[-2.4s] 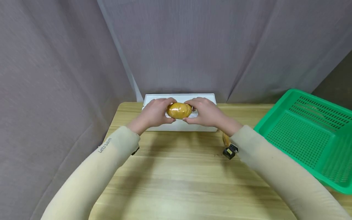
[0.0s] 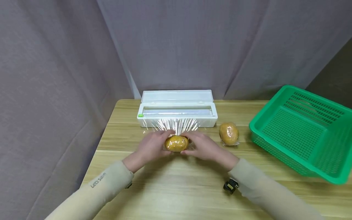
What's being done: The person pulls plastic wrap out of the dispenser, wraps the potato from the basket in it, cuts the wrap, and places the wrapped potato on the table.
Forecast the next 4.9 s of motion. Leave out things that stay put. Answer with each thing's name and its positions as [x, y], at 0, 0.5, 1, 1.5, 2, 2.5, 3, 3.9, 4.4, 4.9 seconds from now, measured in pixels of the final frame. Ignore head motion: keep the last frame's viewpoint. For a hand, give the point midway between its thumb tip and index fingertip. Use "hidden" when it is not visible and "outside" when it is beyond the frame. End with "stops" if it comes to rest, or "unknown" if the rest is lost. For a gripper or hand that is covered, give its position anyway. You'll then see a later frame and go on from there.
yellow oval potato: [177, 144] [177, 142] [176, 139] [177, 136] [176, 135] [177, 133] [176, 134] [174, 137] stops
clear plastic wrap sheet: [177, 131] [177, 131] [178, 130] [178, 130] [177, 130] [178, 129] [177, 130] [173, 131] [165, 130] [165, 130]
left hand: [180, 143] [180, 143] [179, 140] [179, 134] [177, 135] [178, 132] [177, 133] [163, 124] [150, 114] [151, 116]
right hand: [186, 143] [186, 141] [187, 140] [187, 137] [186, 134] [187, 133] [185, 132] [180, 131] [164, 120] [152, 116]

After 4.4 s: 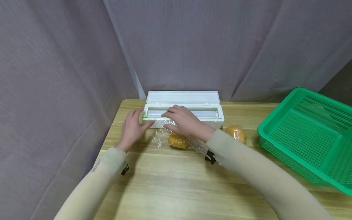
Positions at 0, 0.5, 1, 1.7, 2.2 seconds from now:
right hand: [169, 121] [156, 117] [152, 117] [153, 115] [159, 116]

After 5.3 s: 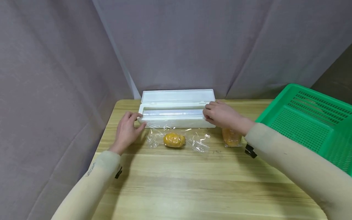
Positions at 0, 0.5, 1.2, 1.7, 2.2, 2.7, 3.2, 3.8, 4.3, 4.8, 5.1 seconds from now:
yellow oval potato: [174, 140] [174, 140] [174, 148] [173, 147] [173, 149] [173, 147] [174, 146] [174, 145] [175, 144] stops
clear plastic wrap sheet: [177, 136] [176, 136] [175, 147] [174, 148] [174, 150] [173, 148] [175, 147] [174, 145] [175, 144] stops
left hand: [150, 120] [149, 128] [149, 145] [147, 151] [148, 154] [149, 153] [161, 143] [176, 145] [177, 144] [179, 145] [182, 143]
right hand: [213, 119] [213, 123] [215, 147] [215, 155] [212, 159] [209, 159] [203, 150] [185, 144] [187, 141] stops

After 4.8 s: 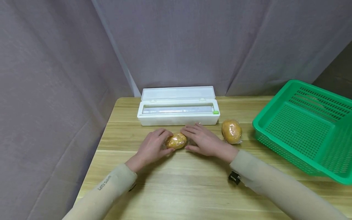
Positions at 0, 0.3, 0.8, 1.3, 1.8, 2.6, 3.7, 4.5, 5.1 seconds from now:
yellow oval potato: [177, 141] [178, 142] [179, 142] [181, 149] [184, 156] stops
clear plastic wrap sheet: [177, 141] [177, 143] [178, 144] [181, 151] [183, 157] [185, 156] [182, 162] [180, 163] [178, 166]
left hand: [179, 143] [182, 141] [181, 137] [182, 147] [184, 154] [186, 154] stops
right hand: [189, 139] [190, 138] [203, 138] [203, 140] [199, 135] [194, 130] [188, 145] [188, 151] [186, 154]

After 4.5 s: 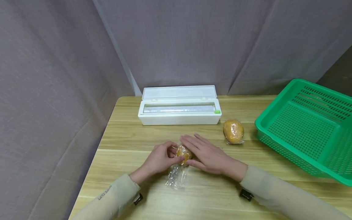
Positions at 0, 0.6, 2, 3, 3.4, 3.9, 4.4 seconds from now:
yellow oval potato: [184, 155] [183, 156] [186, 154] [192, 160] stops
clear plastic wrap sheet: [181, 163] [179, 166] [184, 149] [192, 153] [192, 154] [192, 153] [191, 156]
left hand: [187, 153] [187, 151] [189, 152] [198, 162] [198, 163] [197, 162] [197, 161]
right hand: [189, 151] [187, 154] [198, 146] [197, 133] [195, 132] [199, 128] [196, 134]

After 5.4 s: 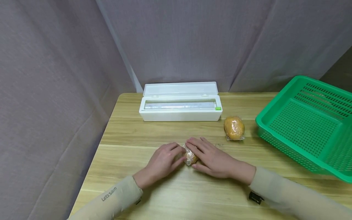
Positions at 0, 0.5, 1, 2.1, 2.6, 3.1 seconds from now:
yellow oval potato: [190, 155] [191, 153] [192, 155] [195, 151] [200, 144] [211, 131]
clear plastic wrap sheet: [190, 155] [191, 152] [192, 154] [195, 151] [199, 144] [210, 131]
left hand: [192, 155] [192, 156] [192, 154] [192, 152] [191, 145] [184, 139]
right hand: [195, 154] [197, 146] [198, 147] [201, 152] [205, 143] [217, 133]

